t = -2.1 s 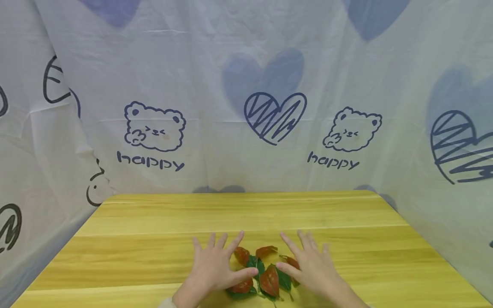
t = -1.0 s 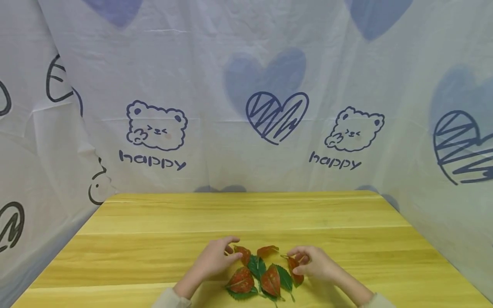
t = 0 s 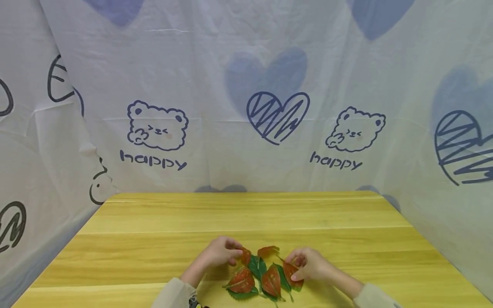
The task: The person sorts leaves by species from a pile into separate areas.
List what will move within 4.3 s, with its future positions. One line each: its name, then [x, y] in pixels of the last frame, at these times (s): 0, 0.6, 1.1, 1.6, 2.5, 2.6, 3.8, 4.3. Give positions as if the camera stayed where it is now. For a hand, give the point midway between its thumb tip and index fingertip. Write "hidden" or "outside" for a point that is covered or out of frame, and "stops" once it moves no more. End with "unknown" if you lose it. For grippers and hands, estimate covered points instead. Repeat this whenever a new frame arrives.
small curled red leaf: [245, 256] [233, 256] [214, 237] [192, 232] [176, 234] [176, 234] hidden [170, 235]
left hand: [242, 246] [237, 240] [212, 230] [192, 225] [177, 228] [176, 228] [190, 219] [218, 229]

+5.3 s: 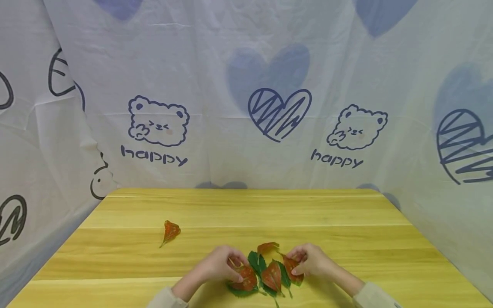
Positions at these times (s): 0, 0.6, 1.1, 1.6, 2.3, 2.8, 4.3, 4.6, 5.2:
oval red leaf: [293, 269] [293, 267] [291, 254] stops
oval green leaf: [284, 276] [284, 276] [284, 276] [285, 272] [287, 274] hidden [298, 236] [306, 229] [310, 223]
right hand: [285, 260] [288, 253] [280, 264] [277, 266] [277, 267] [280, 272] [297, 234] [304, 228] [309, 222]

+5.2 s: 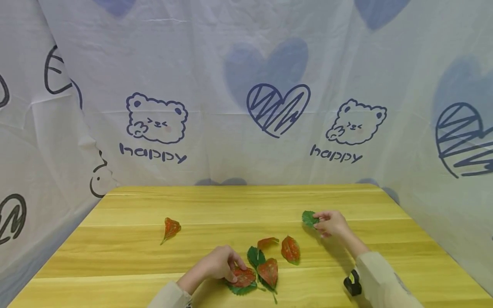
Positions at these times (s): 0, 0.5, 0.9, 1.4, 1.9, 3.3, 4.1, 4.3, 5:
right hand: [308, 218] [308, 219] [310, 225] [308, 223] [304, 228] [279, 262] [271, 270] [271, 271] [267, 259]

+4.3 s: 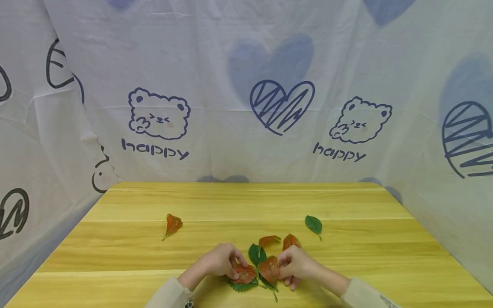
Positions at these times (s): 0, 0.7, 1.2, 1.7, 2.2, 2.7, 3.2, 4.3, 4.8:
oval red leaf: [291, 242] [291, 242] [291, 242] [291, 242] [291, 242] [291, 242] [292, 244] [291, 224] [279, 216]
speckled red leaf: [245, 274] [245, 274] [245, 272] [242, 262] stops
left hand: [242, 267] [242, 267] [242, 265] [252, 240] [273, 225] [285, 226] [289, 230] [289, 218] [275, 212]
right hand: [273, 269] [269, 257] [276, 269] stops

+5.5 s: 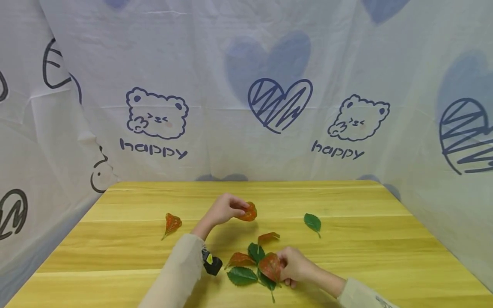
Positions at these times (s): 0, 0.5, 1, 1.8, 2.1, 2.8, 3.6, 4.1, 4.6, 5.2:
oval red leaf: [248, 211] [229, 213] [208, 214] [188, 218] [186, 220] stops
left hand: [246, 207] [226, 208] [207, 210] [188, 214] [185, 218] [181, 213] [220, 217] [242, 243] [245, 254] [241, 261]

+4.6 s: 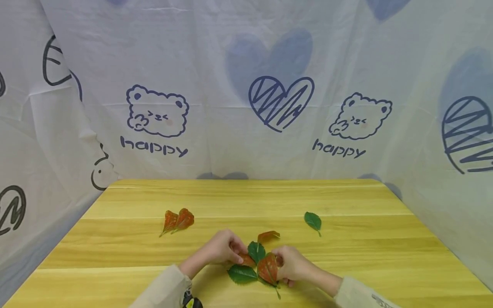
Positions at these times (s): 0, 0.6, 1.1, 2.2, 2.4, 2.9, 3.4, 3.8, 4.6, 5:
long-stemmed green leaf: [269, 283] [276, 281] [276, 271] [305, 233] [311, 224] [319, 214] [327, 218] [328, 220] [325, 217] hidden
right hand: [271, 266] [269, 265] [270, 264] [304, 229] [309, 224] [317, 214] [324, 217] [325, 221] [320, 219] [308, 222]

